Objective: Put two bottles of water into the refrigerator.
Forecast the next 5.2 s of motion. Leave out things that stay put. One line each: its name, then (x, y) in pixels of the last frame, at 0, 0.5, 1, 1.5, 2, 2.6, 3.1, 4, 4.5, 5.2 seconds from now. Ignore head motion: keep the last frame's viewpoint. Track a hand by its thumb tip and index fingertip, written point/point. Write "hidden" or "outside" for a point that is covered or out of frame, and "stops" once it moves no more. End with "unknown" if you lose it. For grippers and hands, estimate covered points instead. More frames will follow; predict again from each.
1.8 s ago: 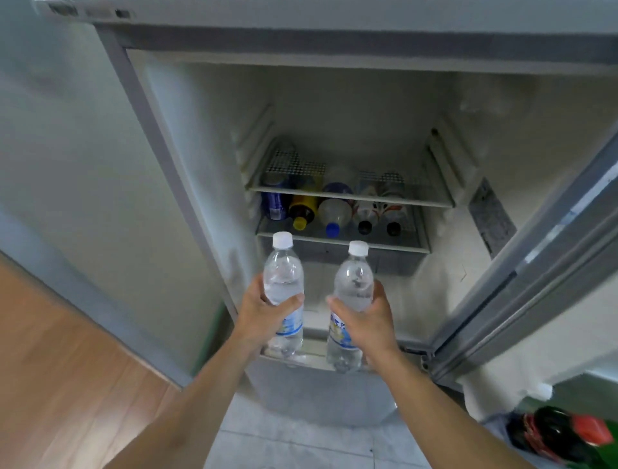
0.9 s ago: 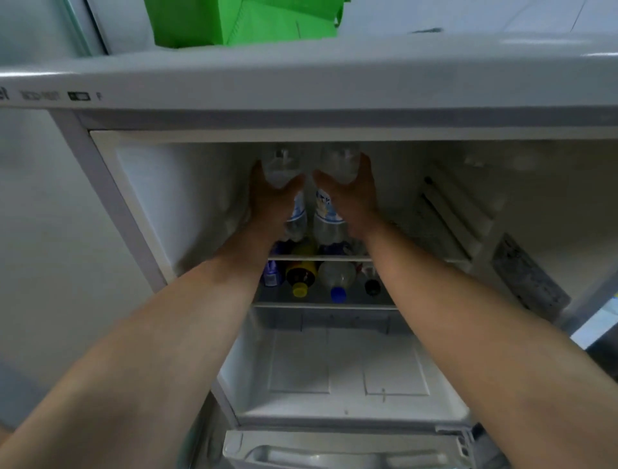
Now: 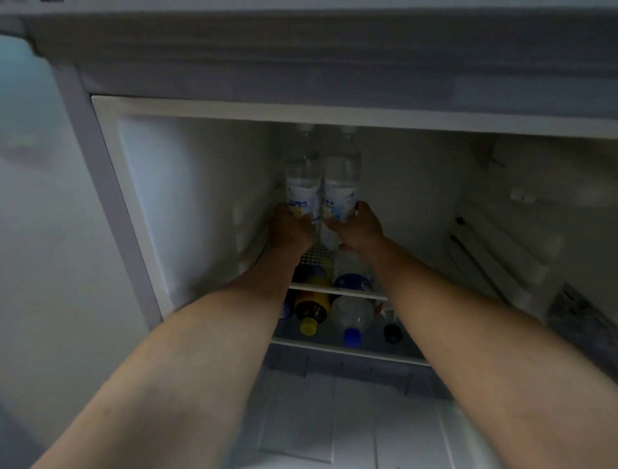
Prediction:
clear water bottle with white cap: (303, 193) (296, 182) (296, 185) (290, 189) (290, 189) hidden hidden hidden hidden hidden
clear water bottle with white cap: (341, 193) (328, 185) (327, 188) (322, 191) (322, 191) hidden hidden hidden hidden hidden
left hand: (308, 214)/(292, 210) (300, 206)/(292, 204) (302, 223)/(299, 214) (309, 244)/(326, 245) outside outside outside unknown
right hand: (321, 217)/(347, 207) (328, 218)/(330, 205) (331, 223)/(343, 211) (352, 231)/(360, 253) outside unknown

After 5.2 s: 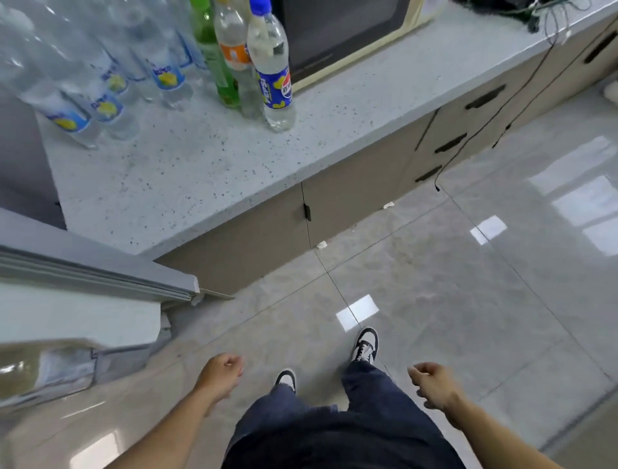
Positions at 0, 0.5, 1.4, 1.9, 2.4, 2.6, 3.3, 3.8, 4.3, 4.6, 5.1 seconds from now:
clear water bottle with white cap: (92, 89) (92, 89) (92, 89) (85, 91) (118, 114) (151, 147) (167, 170) (196, 202) (264, 345) (274, 435) outside
clear water bottle with white cap: (156, 56) (156, 56) (156, 56) (158, 69) (171, 79) (189, 101) (222, 127) (247, 150) (258, 256) (249, 339) outside
left hand: (239, 359)/(242, 370) (254, 359)/(261, 368) (93, 78)/(69, 74) (53, 35)/(23, 11) (86, 69)/(77, 59) (105, 78)/(91, 67) (185, 145)/(143, 142) (213, 174)/(185, 176) (249, 318)/(247, 327) (247, 446)/(249, 433) outside
right hand: (411, 374)/(413, 386) (382, 273)/(385, 278) (133, 40)/(139, 27) outside (129, 28)/(142, 21) (132, 34)/(146, 20) (195, 135)/(201, 99) (233, 152)/(228, 131) (258, 263)/(245, 243) (248, 369)/(224, 354) outside

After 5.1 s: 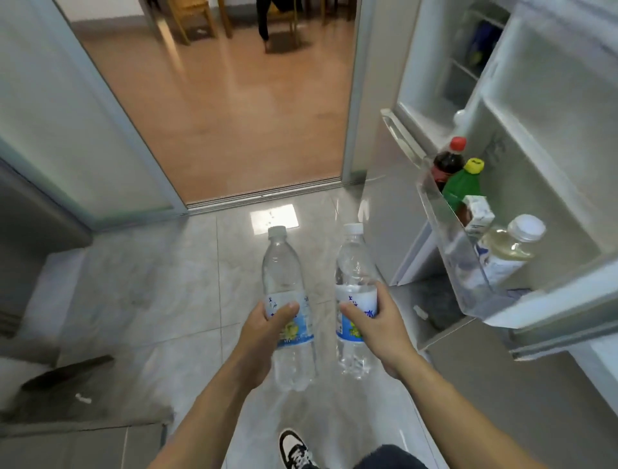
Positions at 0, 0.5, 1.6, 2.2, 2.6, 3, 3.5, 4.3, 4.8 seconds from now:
clear water bottle with white cap: (288, 311) (280, 189) (342, 65) outside outside outside outside outside outside
clear water bottle with white cap: (355, 302) (326, 189) (377, 80) outside outside outside outside outside outside
left hand: (300, 304)/(297, 299) (290, 187)/(282, 181) (346, 63)/(350, 68) outside outside outside outside outside outside
right hand: (340, 304)/(353, 284) (314, 190)/(327, 179) (367, 78)/(380, 77) outside outside outside outside outside (583, 2)/outside

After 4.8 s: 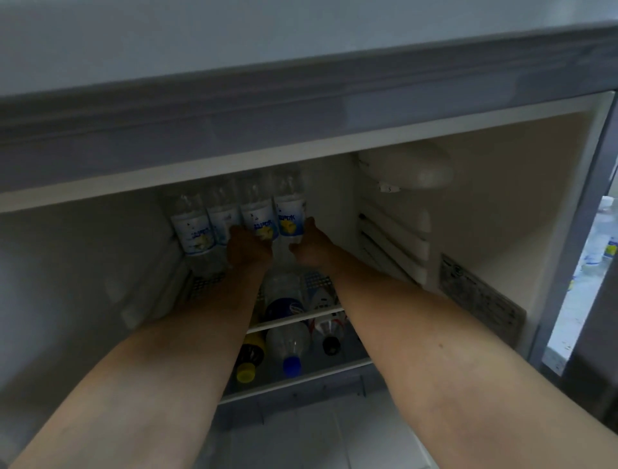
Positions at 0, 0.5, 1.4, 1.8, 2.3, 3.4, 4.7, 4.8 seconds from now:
clear water bottle with white cap: (259, 219) (264, 234) hidden hidden hidden hidden hidden hidden
clear water bottle with white cap: (290, 213) (293, 229) hidden hidden hidden hidden hidden hidden
left hand: (269, 239)/(244, 231) (266, 245)/(261, 238) outside outside outside outside outside outside
right hand: (288, 245)/(310, 216) (305, 244)/(308, 238) unknown

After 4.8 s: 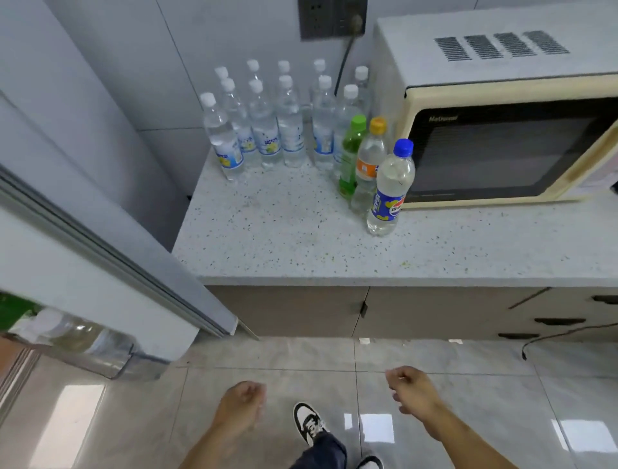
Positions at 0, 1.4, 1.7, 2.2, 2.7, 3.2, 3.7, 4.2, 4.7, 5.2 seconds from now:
clear water bottle with white cap: (223, 140) (228, 127) (234, 132) (244, 171) (247, 196) (252, 208) (264, 269) (238, 446) outside outside
clear water bottle with white cap: (265, 126) (265, 119) (265, 129) (294, 160) (308, 179) (320, 199) (331, 241) (299, 365) outside outside
left hand: (264, 392)/(264, 404) (218, 107)/(206, 88) (230, 123)/(225, 117) (230, 145)/(227, 138) (267, 196)/(234, 181) (274, 216)/(252, 206) (285, 271)/(268, 265) (245, 437)/(245, 431) outside outside
right hand: (388, 376)/(387, 385) (247, 93)/(251, 84) (259, 116)/(256, 106) (270, 134)/(279, 127) (288, 174)/(300, 149) (301, 218)/(320, 193) (319, 247)/(327, 238) (286, 371)/(284, 364) outside outside

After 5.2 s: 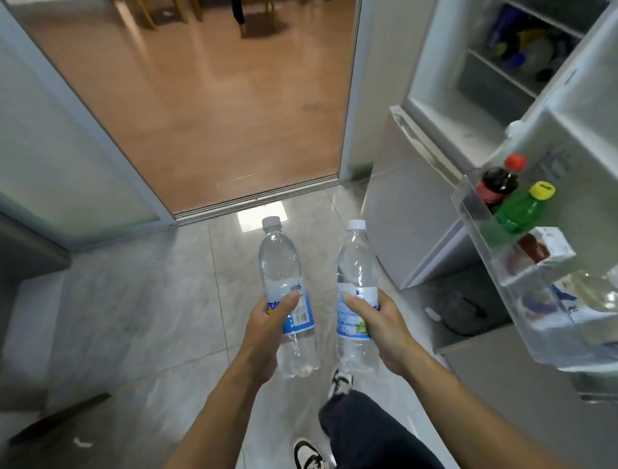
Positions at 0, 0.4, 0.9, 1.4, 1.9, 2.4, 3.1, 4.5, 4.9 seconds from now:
clear water bottle with white cap: (288, 300) (303, 176) (333, 93) (377, 17) outside outside outside outside outside
clear water bottle with white cap: (357, 298) (352, 179) (369, 86) (404, 20) outside outside outside outside outside
left hand: (299, 297)/(300, 292) (314, 178)/(313, 184) (341, 101)/(340, 103) (389, 27)/(392, 35) outside outside outside outside outside
right hand: (345, 300)/(344, 290) (346, 187)/(347, 192) (368, 102)/(371, 107) (410, 44)/(418, 50) outside outside outside outside/(607, 5) (589, 8)/(583, 4)

